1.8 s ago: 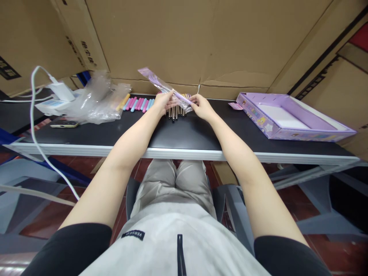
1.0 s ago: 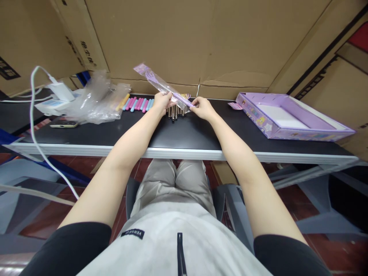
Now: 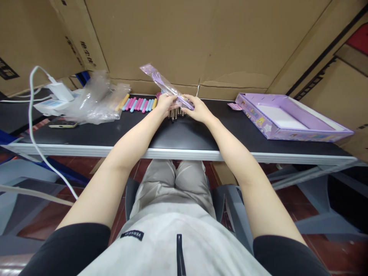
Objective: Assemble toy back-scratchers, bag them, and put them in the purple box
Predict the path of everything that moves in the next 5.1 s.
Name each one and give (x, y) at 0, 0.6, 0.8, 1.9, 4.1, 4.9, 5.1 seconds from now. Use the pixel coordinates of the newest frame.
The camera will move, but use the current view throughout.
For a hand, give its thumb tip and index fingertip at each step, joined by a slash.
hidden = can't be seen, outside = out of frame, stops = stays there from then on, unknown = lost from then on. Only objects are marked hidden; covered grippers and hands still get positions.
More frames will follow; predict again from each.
back-scratcher in clear and purple bag: (167, 87) (171, 91) (172, 90) (267, 109) hidden hidden hidden
left hand: (179, 97)/(176, 94) (184, 98)/(181, 97) (187, 93)/(181, 96) (181, 100)/(181, 100) (183, 107)/(185, 111) (178, 112)/(177, 108) (178, 111)/(177, 108)
right hand: (177, 110)/(179, 97) (184, 109)/(180, 102) (183, 107)/(180, 102) (273, 118)/(272, 112) unknown

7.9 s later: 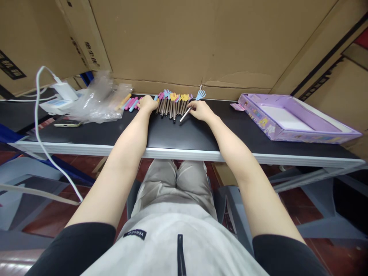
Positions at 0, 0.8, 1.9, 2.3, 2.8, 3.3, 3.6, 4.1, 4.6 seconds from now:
telescopic metal rod with blue claw: (192, 107) (187, 109) (203, 101) (209, 104) (207, 105) (204, 105) (204, 106) (201, 107) (198, 107)
light blue handle grip: (155, 100) (175, 101) (177, 102) (176, 102) (175, 102) (173, 100) (174, 100) (168, 103) (169, 102)
left hand: (159, 101)/(150, 101) (177, 103)/(172, 105) (172, 103)/(174, 102) (171, 103)/(173, 101) (170, 103)/(173, 102) (169, 101)/(174, 100) (171, 100)/(173, 100) (161, 89)/(164, 95) (168, 79)/(169, 94)
right hand: (191, 111)/(185, 108) (187, 112)/(180, 111) (198, 102)/(197, 103) (205, 107)/(200, 105) (203, 107)/(198, 105) (199, 107)/(194, 105) (200, 107)/(194, 106) (194, 111)/(190, 106) (189, 109)/(184, 105)

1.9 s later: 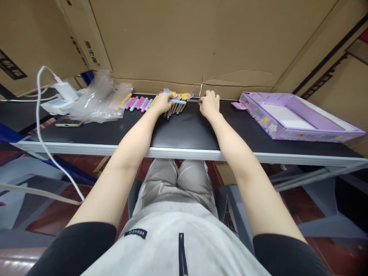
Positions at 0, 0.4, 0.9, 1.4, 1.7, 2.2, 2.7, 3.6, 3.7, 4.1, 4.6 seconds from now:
telescopic metal rod with blue claw: (204, 100) (210, 103) (208, 104) (205, 104) (205, 105) (202, 106) (199, 106) (200, 106) (199, 105) (199, 104) (199, 107)
light blue handle grip: (178, 101) (177, 101) (176, 101) (174, 99) (175, 99) (169, 102) (170, 102) (175, 101) stops
left hand: (173, 102)/(174, 101) (172, 102)/(174, 100) (171, 102)/(174, 101) (170, 101)/(174, 99) (172, 99)/(173, 99) (161, 88)/(164, 94) (169, 78)/(170, 93) (173, 82)/(172, 95) (170, 81)/(169, 95) (169, 77)/(170, 93) (167, 89)/(169, 98)
right hand: (199, 101)/(198, 102) (206, 106)/(201, 104) (204, 106)/(199, 104) (200, 106)/(195, 104) (201, 107)/(195, 105) (195, 110)/(191, 105) (190, 108)/(185, 104) (189, 107)/(188, 107) (190, 106)/(190, 107) (188, 104)/(191, 108) (186, 105)/(189, 111)

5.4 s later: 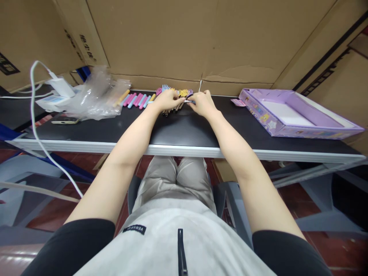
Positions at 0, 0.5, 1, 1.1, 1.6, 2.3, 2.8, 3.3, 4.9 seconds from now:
telescopic metal rod with blue claw: (192, 101) (190, 99) (186, 91) (187, 92) (194, 92) (199, 87) (207, 89) (209, 91) (199, 87)
light blue handle grip: (164, 101) (159, 99) (159, 92) (159, 96) (169, 101) (164, 94) (155, 93) (156, 94) (173, 93)
left hand: (184, 100)/(177, 105) (181, 103)/(178, 105) (178, 96)/(179, 96) (176, 96)/(178, 97) (182, 100)/(182, 102) (174, 95)/(175, 96) (161, 96)/(162, 96) (159, 87)/(156, 98) (176, 80)/(173, 92)
right hand: (185, 102)/(186, 104) (188, 100)/(188, 101) (190, 89)/(194, 83) (188, 85)/(195, 81) (190, 77)/(190, 87) (216, 67)/(205, 80) (235, 78)/(231, 84) (241, 83)/(235, 87) (205, 71)/(206, 88)

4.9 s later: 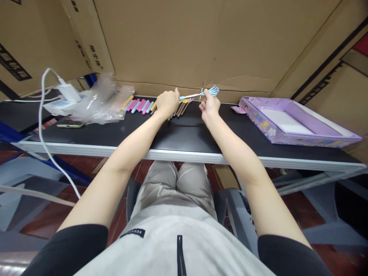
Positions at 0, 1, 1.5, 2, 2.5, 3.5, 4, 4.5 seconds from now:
telescopic metal rod with blue claw: (200, 94) (207, 96) (207, 94) (197, 98) (201, 94) (197, 97) (211, 95) (214, 105)
light blue handle grip: (175, 100) (154, 97) (160, 98) (173, 100) (150, 96) (177, 99) (190, 101) (196, 116)
left hand: (179, 88)/(175, 98) (158, 86)/(156, 95) (158, 89)/(155, 97) (174, 90)/(169, 99) (153, 86)/(151, 96) unknown

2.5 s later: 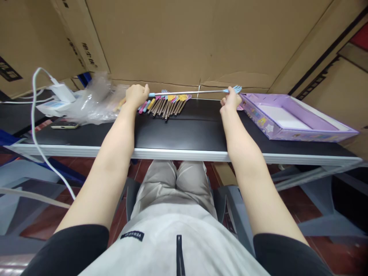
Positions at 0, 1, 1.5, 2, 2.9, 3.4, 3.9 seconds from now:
telescopic metal rod with blue claw: (198, 92) (194, 95) (208, 93) (212, 103) (203, 107) (205, 106) (201, 106)
light blue handle grip: (146, 95) (174, 98) (187, 99) (194, 114) (198, 119) (200, 119) (212, 118)
right hand: (229, 86)/(228, 91) (201, 80)/(204, 93) (217, 75)/(213, 92) (214, 92)/(217, 98) (197, 108)/(202, 97) (201, 110)/(203, 105) (202, 111)/(202, 105)

